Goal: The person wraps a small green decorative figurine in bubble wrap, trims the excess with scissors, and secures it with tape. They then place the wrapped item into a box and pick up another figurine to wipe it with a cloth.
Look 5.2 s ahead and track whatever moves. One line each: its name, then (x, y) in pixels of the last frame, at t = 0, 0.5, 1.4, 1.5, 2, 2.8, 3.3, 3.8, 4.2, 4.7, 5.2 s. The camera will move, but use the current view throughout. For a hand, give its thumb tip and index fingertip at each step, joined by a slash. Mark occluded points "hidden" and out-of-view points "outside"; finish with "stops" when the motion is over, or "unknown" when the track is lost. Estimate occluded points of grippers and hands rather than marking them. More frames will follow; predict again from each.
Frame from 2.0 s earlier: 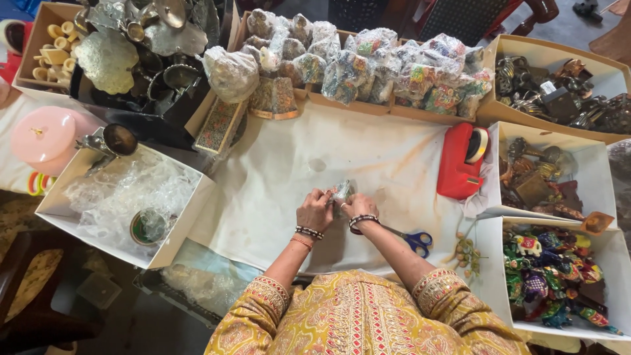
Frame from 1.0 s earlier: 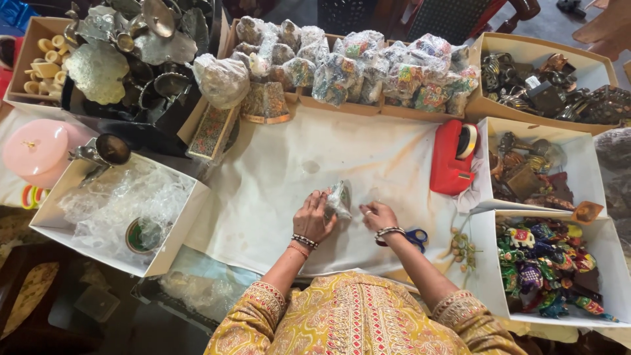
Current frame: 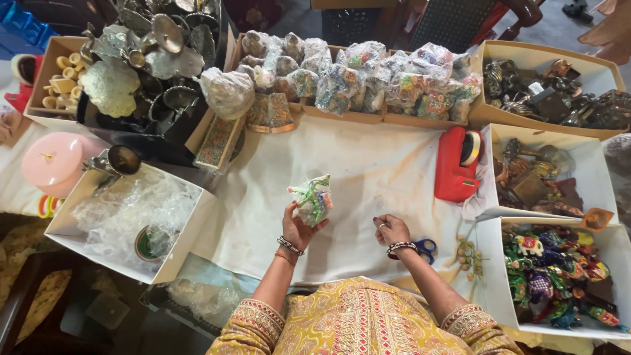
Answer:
green figurine in bubble wrap: (313, 200) (315, 203) (339, 211) (340, 211) (334, 207) (308, 94) (320, 60) (323, 67) (323, 67) (323, 67) (316, 73)
left hand: (294, 202)/(313, 197) (300, 212)/(315, 206) (324, 214)/(326, 206) (325, 214)/(327, 207) (320, 207)/(323, 207) (294, 107)/(295, 107) (311, 71)/(311, 71) (310, 88)/(300, 85) (323, 162)/(323, 161) (304, 81)/(305, 87) (304, 84)/(306, 85)
right hand: (374, 219)/(375, 224) (374, 219)/(375, 225) (354, 212)/(352, 211) (354, 211)/(351, 209) (372, 209)/(370, 216) (374, 206)/(374, 218) (375, 207)/(374, 220) (377, 210)/(376, 222) (379, 216)/(378, 224) (381, 218)/(381, 226) (384, 226)/(379, 227)

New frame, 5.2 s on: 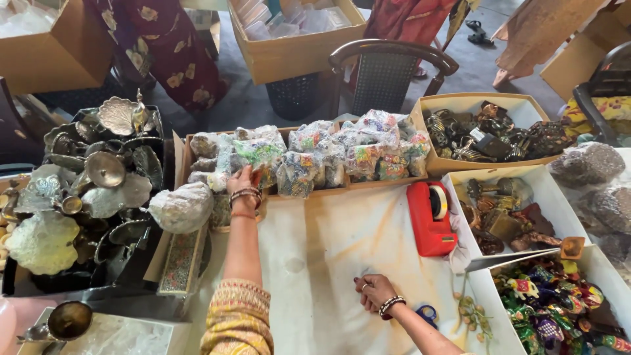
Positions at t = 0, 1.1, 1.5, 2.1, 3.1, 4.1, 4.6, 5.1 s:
green figurine in bubble wrap: (257, 153) (355, 277) (404, 198) (415, 116) (415, 120) (422, 115) (412, 119) (410, 119)
left hand: (248, 165)/(250, 165) (334, 286)/(332, 281) (336, 290)/(317, 263) (337, 288)/(320, 262) (338, 290)/(320, 265) (339, 290)/(322, 264) (339, 290)/(322, 263) (339, 284)/(322, 261)
right hand: (365, 289)/(360, 291) (369, 280)/(364, 277) (412, 213)/(413, 208) (412, 131)/(423, 131) (409, 133)/(412, 137) (421, 131)/(432, 134) (412, 130)/(416, 137) (378, 243)/(378, 241)

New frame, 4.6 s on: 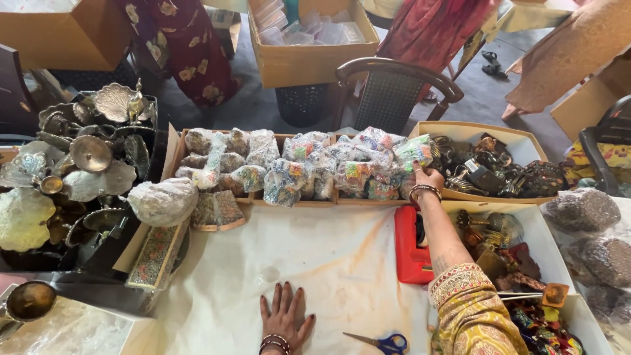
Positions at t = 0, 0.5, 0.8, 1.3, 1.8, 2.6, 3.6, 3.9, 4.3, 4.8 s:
left hand: (312, 317)/(299, 286) (313, 311)/(299, 284) (310, 310)/(297, 282) (299, 308)/(289, 282) (293, 310)/(285, 285) stops
right hand: (414, 161)/(417, 169) (362, 272)/(362, 270) (360, 335)/(361, 322) (475, 330)/(484, 322) (497, 344)/(533, 332) (555, 354)/(568, 344) (477, 351)/(492, 329) outside (544, 352)/(556, 347) (502, 335)/(505, 331)

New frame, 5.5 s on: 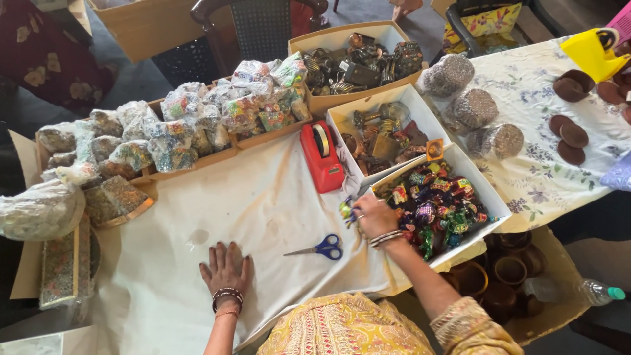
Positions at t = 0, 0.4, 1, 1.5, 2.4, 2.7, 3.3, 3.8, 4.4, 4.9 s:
small blue and lime painted figurine: (348, 210) (331, 220) stops
small red and yellow painted figurine: (463, 186) (463, 186) (463, 186) (463, 187) (368, 189) (338, 202) stops
right hand: (354, 213)/(356, 208) (383, 191)/(384, 188) (444, 207)/(449, 201) (462, 192)/(470, 184) (364, 194)/(370, 180) (346, 205)/(347, 192) (343, 230)/(342, 227) (395, 224)/(393, 191) (407, 217)/(409, 198) (413, 211)/(420, 210)

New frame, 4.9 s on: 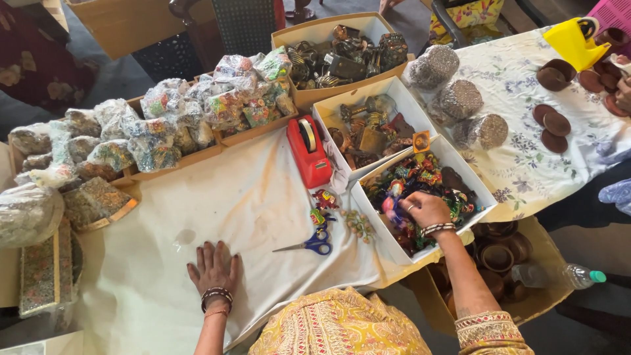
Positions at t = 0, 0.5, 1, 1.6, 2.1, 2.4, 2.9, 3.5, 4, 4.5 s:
dark blue elephant figurine with pink saddle: (391, 208) (395, 183) (389, 178) (394, 182) (388, 182) (343, 204) (247, 262) (241, 264) stops
pale pink wiping cloth: (338, 180) (338, 180) (338, 180) (338, 180) (338, 180) (338, 180) (340, 181) (312, 185) (270, 281) (274, 283)
left hand: (235, 257)/(219, 242) (236, 257)/(220, 242) (236, 257)/(220, 242) (237, 258)/(219, 242) (236, 259)/(219, 243) (267, 253)/(245, 228) (254, 262)/(248, 253) (240, 261)/(242, 259) (245, 264)/(241, 258) (246, 266)/(238, 262)
right hand: (401, 203)/(408, 202) (409, 196)/(411, 192) (386, 190)/(397, 176) (399, 182)/(402, 178) (399, 184)/(398, 180) (359, 205)/(355, 199) (330, 198)/(330, 187) (316, 211)/(314, 209) (286, 279)/(282, 262) (301, 290)/(288, 272)

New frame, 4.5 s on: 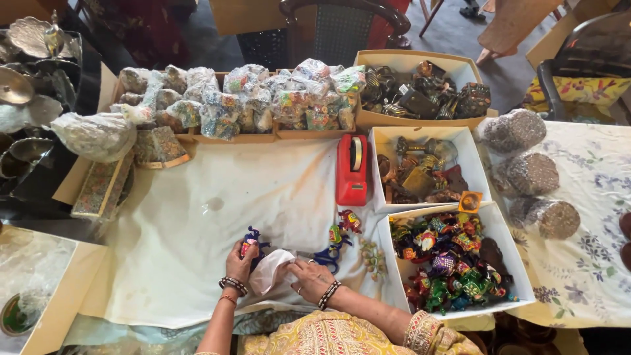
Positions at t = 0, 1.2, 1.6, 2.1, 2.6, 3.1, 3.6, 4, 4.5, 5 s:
dark blue elephant figurine with pink saddle: (251, 246) hidden (266, 251) (272, 257) (272, 259) (273, 261) (259, 236) (270, 243) hidden hidden
pale pink wiping cloth: (270, 270) (256, 230) (254, 232) (266, 238) (238, 234) (271, 247) (247, 224) (280, 246) (248, 220) (246, 216)
left hand: (255, 245)/(251, 239) (277, 229)/(289, 226) (263, 221)/(276, 230) (270, 226)/(282, 239) (264, 224)/(281, 224) (271, 232)/(283, 243) (253, 223)/(269, 224) (256, 233)/(271, 229) (254, 213)/(281, 214) (250, 211)/(273, 214)
right hand: (293, 288)/(288, 267) (254, 235)/(253, 227) (258, 217)/(257, 212) (268, 216)/(268, 217) (241, 252)/(238, 234) (273, 222)/(276, 225) (246, 246)/(245, 221) (280, 234)/(278, 223) (251, 228)/(252, 215) (248, 227)/(252, 210)

